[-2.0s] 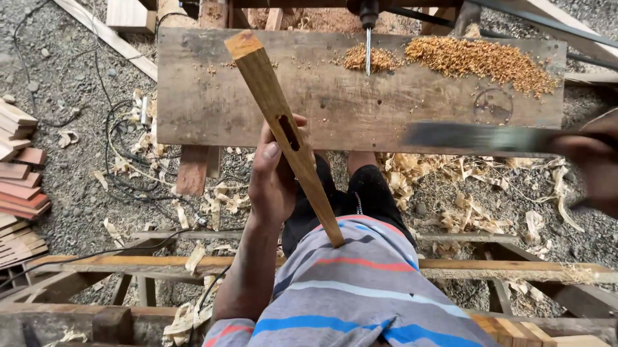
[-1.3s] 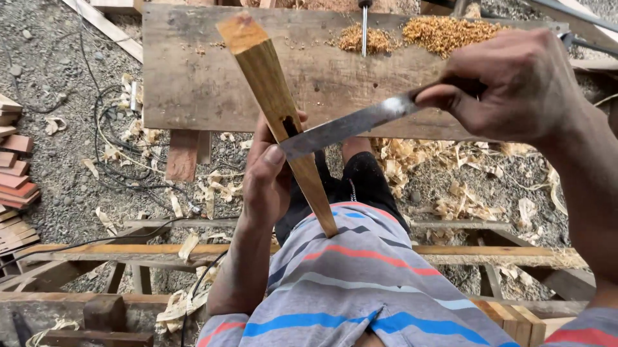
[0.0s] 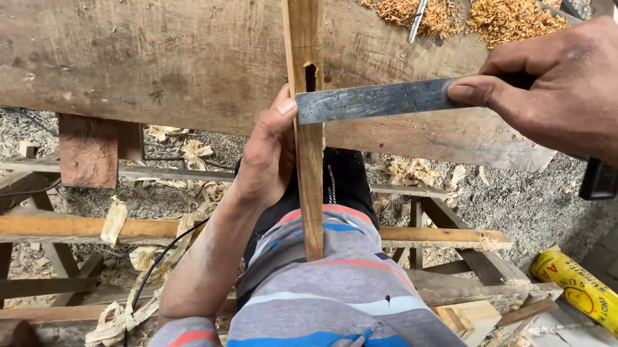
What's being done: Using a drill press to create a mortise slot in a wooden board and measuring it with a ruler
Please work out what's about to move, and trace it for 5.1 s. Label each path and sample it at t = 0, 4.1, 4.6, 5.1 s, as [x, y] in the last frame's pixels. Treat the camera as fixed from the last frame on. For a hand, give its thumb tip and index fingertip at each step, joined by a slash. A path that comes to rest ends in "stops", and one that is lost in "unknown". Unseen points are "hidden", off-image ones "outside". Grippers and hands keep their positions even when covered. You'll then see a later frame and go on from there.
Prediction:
light wooden board with mortise slot: [308, 130] [300, 189] [278, 209] [280, 227]
left hand: [292, 103]/[317, 101] [230, 215]/[226, 188] [213, 228]/[214, 207] [227, 249]/[229, 207]

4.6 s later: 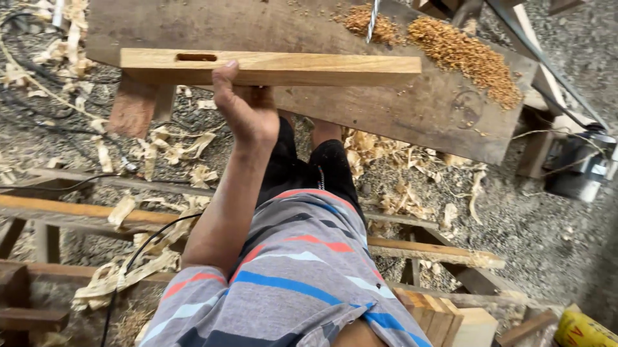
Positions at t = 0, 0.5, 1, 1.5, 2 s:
light wooden board with mortise slot: [271, 68] [272, 81] [297, 94] [335, 106] [347, 115]
left hand: [233, 66]/[233, 65] [239, 76]/[242, 72] [256, 89]/[262, 73] [282, 108]/[292, 98] [223, 108]/[303, 80]

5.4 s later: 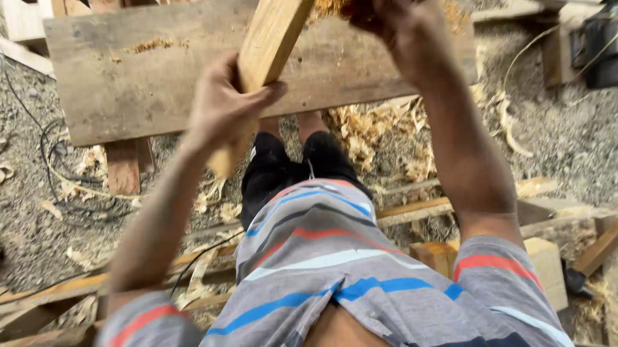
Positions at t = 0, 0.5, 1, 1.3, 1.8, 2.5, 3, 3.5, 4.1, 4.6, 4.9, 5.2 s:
light wooden board with mortise slot: [263, 60] [252, 93] [280, 112] [275, 101] [288, 54] [270, 42] [278, 63] [272, 17] [277, 8] [277, 0] stops
left hand: [280, 87]/[260, 57] [274, 101]/[267, 95] [279, 133]/[279, 131] [266, 117]/[281, 121] [240, 82]/[237, 53] [244, 57]/[220, 34] [252, 72]/[195, 29] [243, 16]/[244, 14] [246, 9]/[247, 3] [244, 3]/[246, 0] stops

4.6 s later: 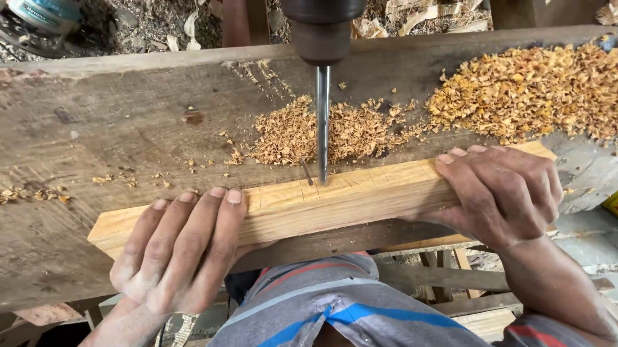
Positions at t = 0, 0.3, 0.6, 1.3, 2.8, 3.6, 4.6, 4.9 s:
light wooden board with mortise slot: [324, 200] [319, 199] [323, 199] [317, 198] [298, 217] [298, 209] stops
left hand: [233, 211]/[237, 195] [229, 210]/[236, 192] [230, 216]/[238, 193] [237, 220]/[232, 192] [222, 226]/[220, 213] [199, 212]/[202, 206] [203, 215]/[204, 205] [204, 214]/[205, 205]
right hand: [416, 208]/[439, 161] [414, 208]/[438, 158] [405, 215]/[440, 156] [432, 182]/[440, 156] [398, 219]/[419, 180] [406, 211]/[427, 168] [402, 221]/[430, 170] [406, 220]/[432, 172]

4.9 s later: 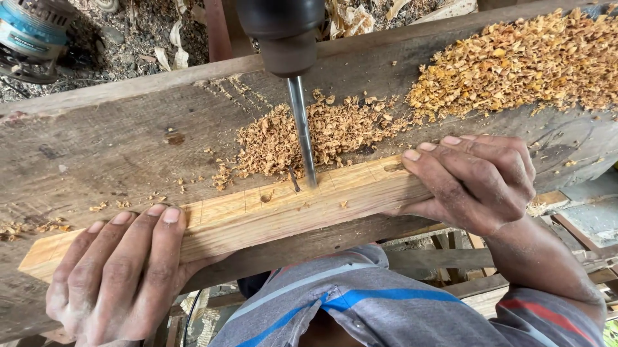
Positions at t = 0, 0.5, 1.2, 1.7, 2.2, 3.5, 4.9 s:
light wooden board with mortise slot: [278, 210] [274, 208] [272, 203] [271, 202] [285, 207] stops
left hand: [178, 223]/[179, 213] [202, 244]/[173, 209] [213, 245]/[160, 203] [207, 241]/[157, 200] [180, 226]/[184, 214] [213, 231]/[186, 201] [195, 211]/[189, 208]
right hand: [388, 209]/[410, 156] [388, 207]/[412, 154] [391, 208]/[412, 143] [390, 208]/[411, 143] [390, 213]/[408, 157] [394, 205]/[420, 147] [392, 210]/[414, 152]

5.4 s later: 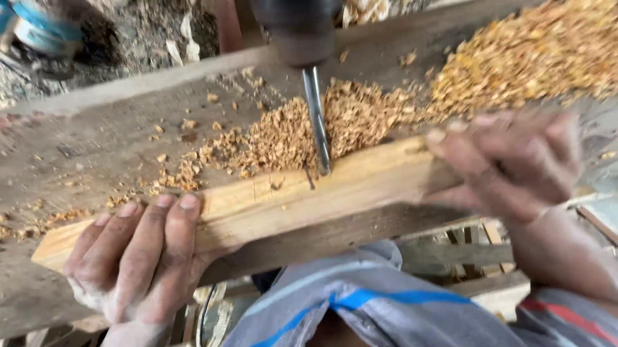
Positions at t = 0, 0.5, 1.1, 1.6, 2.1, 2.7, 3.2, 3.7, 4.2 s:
light wooden board with mortise slot: [295, 200] [305, 202] [302, 195] [300, 198] [316, 211] [308, 200] [303, 199] [298, 196] [322, 206]
left hand: [221, 242]/[193, 200] [211, 201]/[193, 200] [197, 199]/[195, 194] [200, 213]/[195, 198] [228, 223]/[229, 216] [218, 210]/[223, 202] [208, 203]/[218, 200] [219, 216]/[211, 193] [231, 220]/[235, 215]
right hand: [403, 199]/[443, 139] [407, 201]/[446, 143] [410, 196]/[446, 135] [409, 190]/[449, 134] [416, 205]/[449, 161] [429, 196]/[457, 142] [424, 185]/[461, 135] [423, 184]/[464, 125] [425, 200]/[459, 137]

